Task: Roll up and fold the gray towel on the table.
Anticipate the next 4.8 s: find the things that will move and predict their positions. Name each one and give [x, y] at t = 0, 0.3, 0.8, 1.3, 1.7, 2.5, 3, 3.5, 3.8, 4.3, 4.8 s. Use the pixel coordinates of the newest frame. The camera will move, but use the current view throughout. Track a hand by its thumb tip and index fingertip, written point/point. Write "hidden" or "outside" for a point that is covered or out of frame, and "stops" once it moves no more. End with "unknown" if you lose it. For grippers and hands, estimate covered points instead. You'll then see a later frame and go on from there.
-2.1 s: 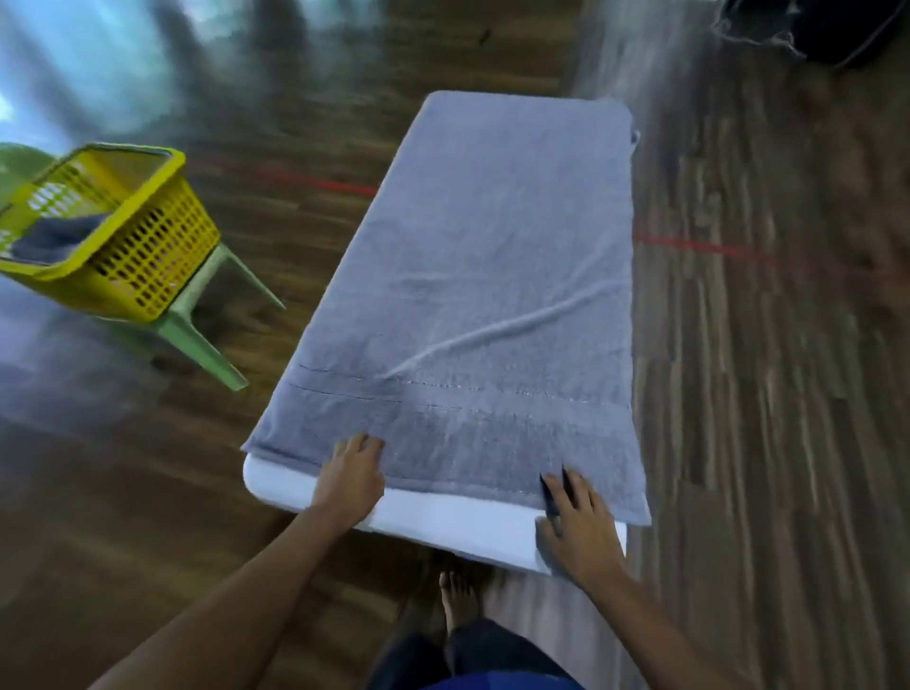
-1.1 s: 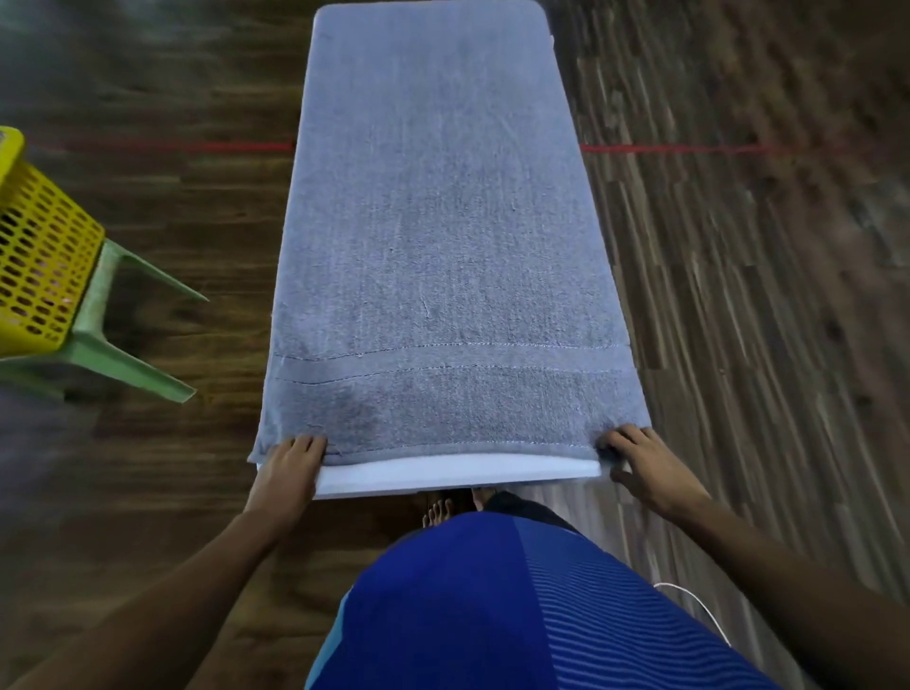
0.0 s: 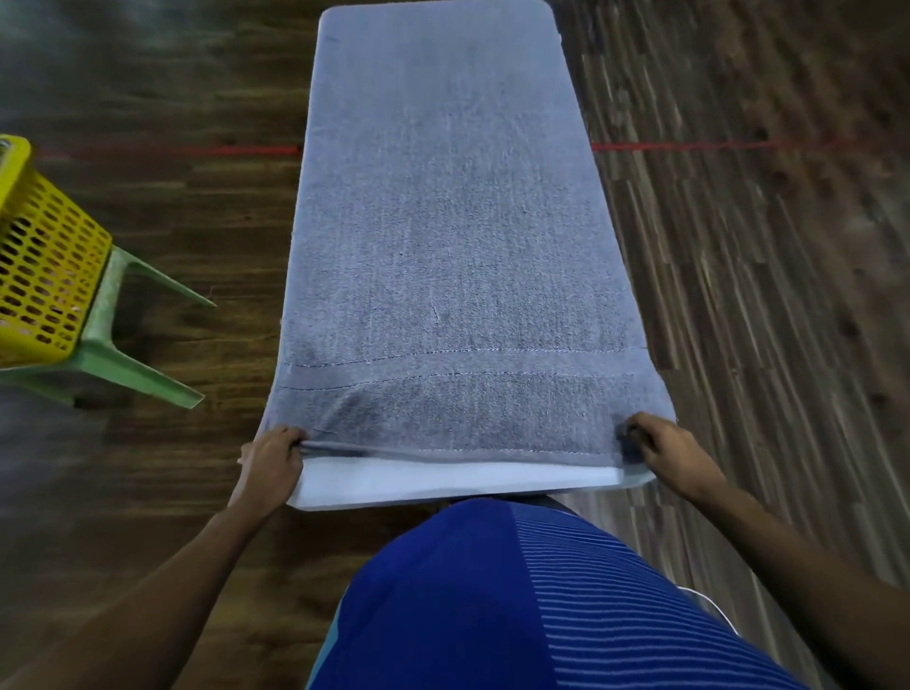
gray towel with stitched border: [455, 249] [452, 236] [450, 240] [453, 233] [450, 238] [446, 222] [447, 228] [445, 223] [446, 217] stops
left hand: [287, 447]/[304, 445] [297, 441]/[308, 449] [294, 455]/[304, 456] [305, 436]/[302, 423] [320, 451]/[323, 432] [316, 406]/[320, 397] [333, 421]/[333, 401] [329, 406]/[334, 402] [334, 384]/[332, 396] [322, 385]/[331, 375] [325, 392]/[329, 384]
right hand: [636, 441]/[627, 439] [605, 487]/[603, 448] [620, 460]/[608, 451] [629, 406]/[633, 395] [614, 446]/[603, 410] [606, 380]/[606, 377] [594, 420]/[594, 394] [601, 400]/[596, 383] [598, 373]/[597, 373] [599, 385]/[589, 361] [593, 375]/[589, 370]

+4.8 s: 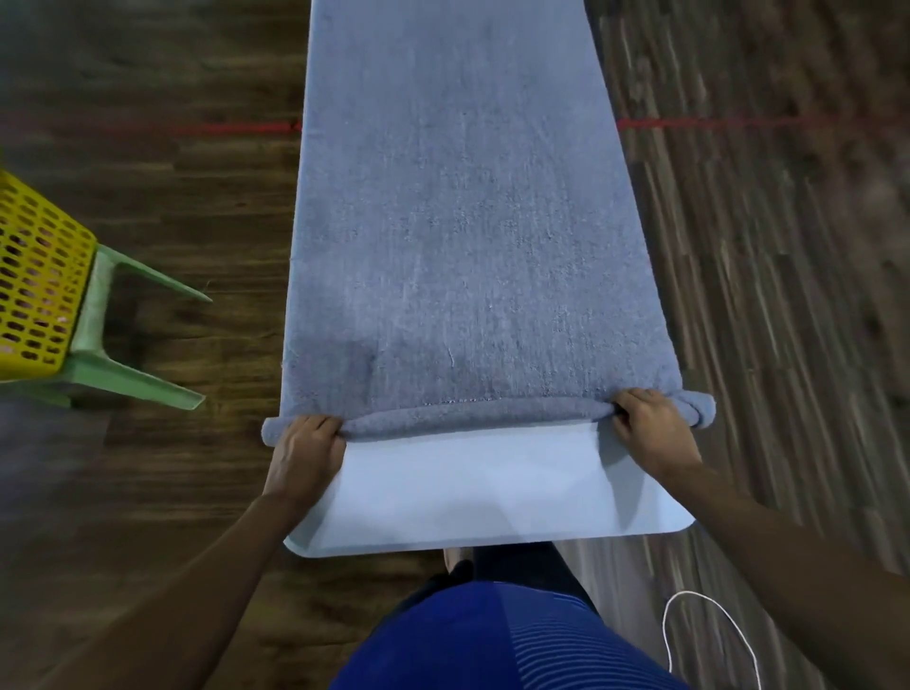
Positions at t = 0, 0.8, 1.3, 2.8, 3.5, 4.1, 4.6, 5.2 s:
gray towel with stitched border: [466, 235] [463, 258] [464, 256] [470, 257] [469, 258] [470, 274] [472, 286] [474, 277]
left hand: [332, 438]/[335, 427] [341, 487]/[345, 462] [332, 457]/[335, 450] [330, 448]/[328, 464] [328, 446]/[332, 450] [348, 475]/[344, 443] [332, 442]/[330, 454] [340, 454]/[340, 450]
right hand: [624, 418]/[620, 412] [626, 481]/[610, 451] [622, 441]/[623, 427] [630, 427]/[624, 424] [637, 439]/[634, 427] [621, 470]/[630, 434] [633, 421]/[636, 408] [627, 435]/[625, 417]

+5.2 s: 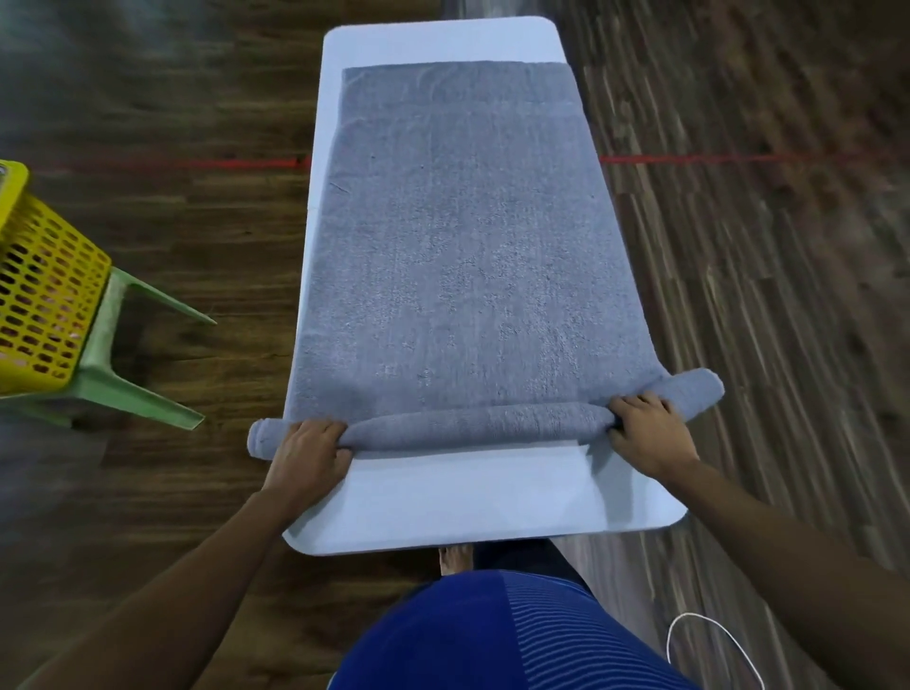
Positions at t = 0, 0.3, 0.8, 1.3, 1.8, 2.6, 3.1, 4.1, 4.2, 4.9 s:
gray towel with stitched border: [469, 285] [470, 291] [472, 300] [473, 300] [475, 314] [479, 326] [481, 345] [482, 356] [482, 356] [487, 364]
left hand: [343, 450]/[343, 448] [336, 427]/[332, 413] [350, 431]/[343, 444] [351, 461]/[351, 424] [351, 415]/[347, 406] [368, 411]/[359, 400] [372, 433]/[369, 419] [373, 408]/[370, 397] [389, 407]/[380, 400] [389, 404]/[386, 370]
right hand: [616, 432]/[613, 416] [625, 407]/[632, 403] [605, 430]/[608, 417] [611, 444]/[606, 405] [622, 406]/[624, 397] [597, 396]/[601, 393] [583, 419]/[581, 406] [588, 395]/[598, 377] [580, 385]/[592, 384] [590, 414]/[597, 393]

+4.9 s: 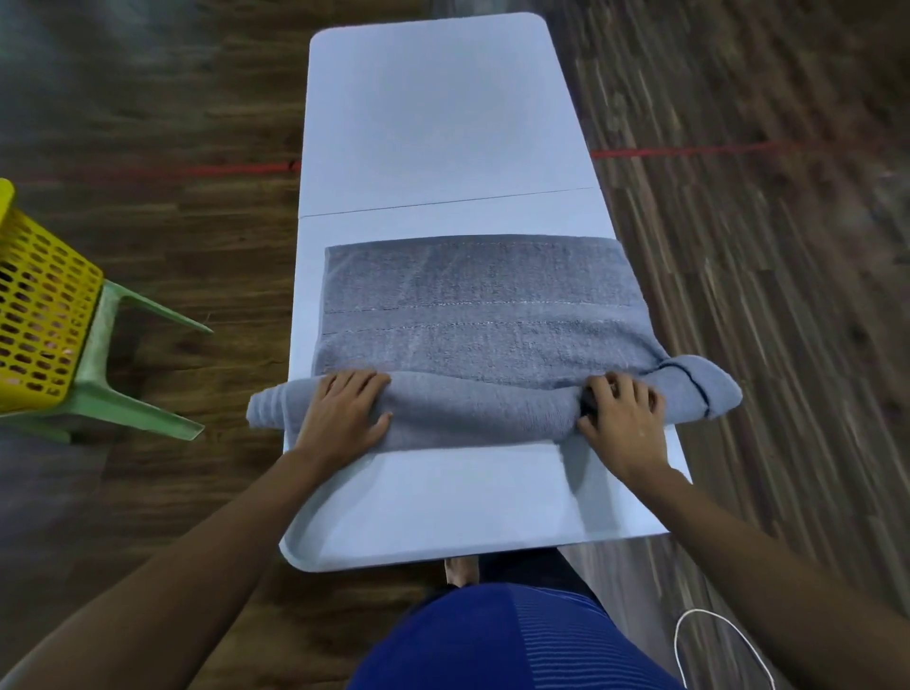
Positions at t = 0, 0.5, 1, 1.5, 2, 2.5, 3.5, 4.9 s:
gray towel with stitched border: [483, 373] [476, 381] [483, 377] [489, 370] [485, 385] [488, 376] [512, 371] [488, 326]
left hand: [385, 417]/[381, 383] [349, 400]/[347, 410] [385, 420]/[383, 397] [394, 415]/[385, 374] [373, 400]/[369, 398] [391, 401]/[385, 378] [456, 398]/[447, 356] [422, 407]/[378, 409]
right hand: [590, 421]/[596, 399] [575, 407]/[578, 391] [585, 409]/[582, 377] [572, 404]/[587, 366] [583, 383]/[583, 363] [585, 391]/[581, 363] [649, 396]/[681, 347] [565, 377]/[604, 374]

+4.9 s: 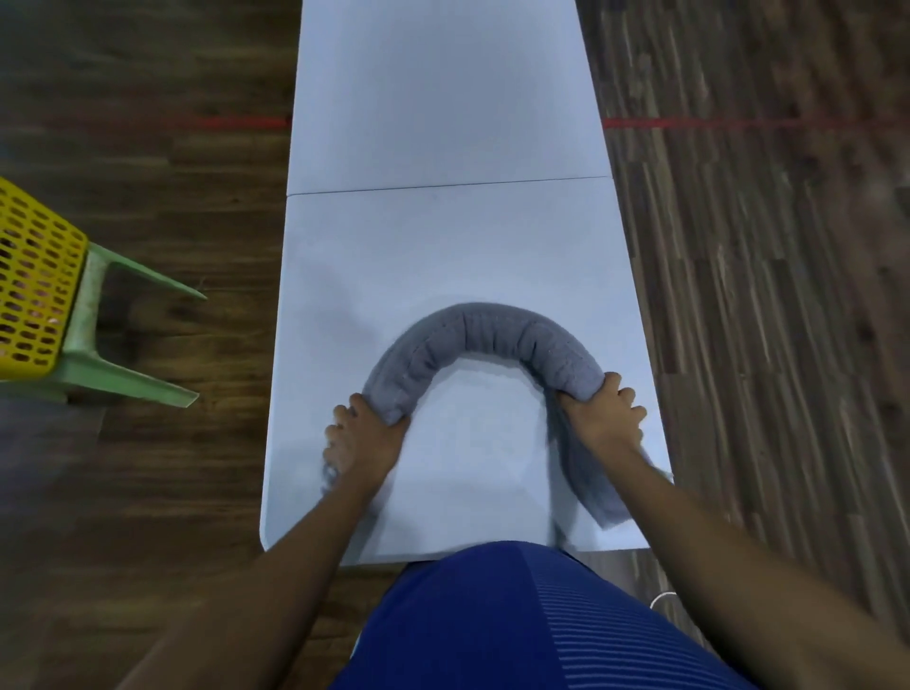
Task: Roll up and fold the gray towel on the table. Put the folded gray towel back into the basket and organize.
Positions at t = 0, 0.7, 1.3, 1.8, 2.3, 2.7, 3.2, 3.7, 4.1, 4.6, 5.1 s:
gray towel with stitched border: [481, 330] [487, 371] [492, 393] [496, 402] [317, 466] [80, 498] outside outside outside outside outside
left hand: [408, 411]/[364, 409] [470, 450]/[464, 415] [423, 474]/[404, 431] [413, 470]/[393, 439] [213, 530]/[198, 499] outside outside outside outside outside outside
right hand: [558, 389]/[598, 385] [471, 390]/[552, 372] [484, 424]/[539, 361] [493, 427]/[527, 368] [296, 503]/[328, 434] [25, 543]/[72, 457] outside outside outside outside outside

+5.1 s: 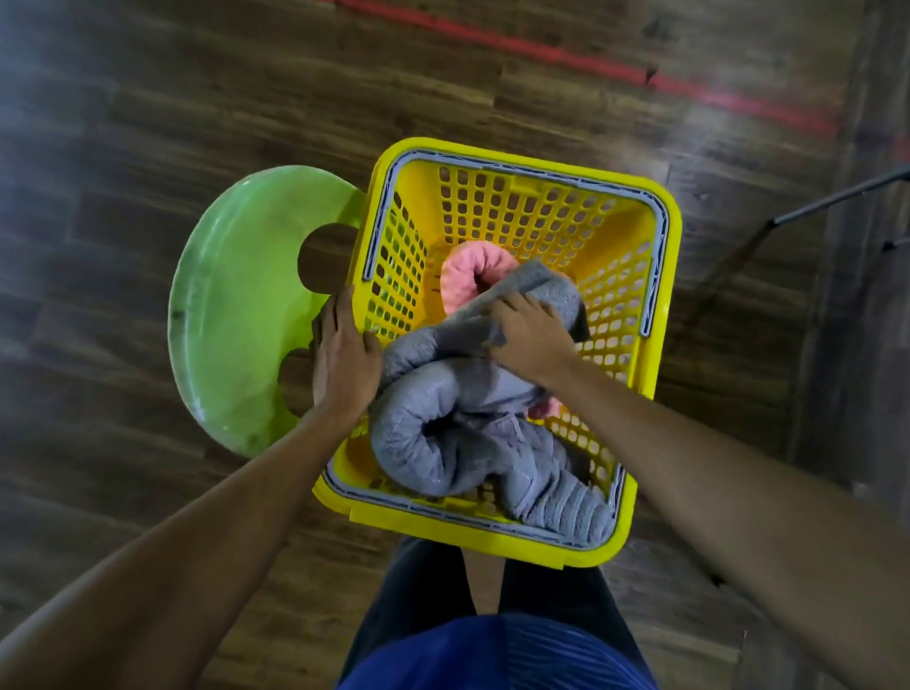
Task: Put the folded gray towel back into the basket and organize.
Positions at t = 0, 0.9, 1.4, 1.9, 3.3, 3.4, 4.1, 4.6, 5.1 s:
pink rolled towel: [478, 273] [478, 273] [476, 275] [475, 276] [485, 272] [489, 275] [494, 285] [500, 293] [499, 278]
left hand: [367, 330]/[347, 285] [372, 297]/[367, 248] unknown
right hand: [485, 342]/[485, 305] [471, 302]/[501, 305] unknown

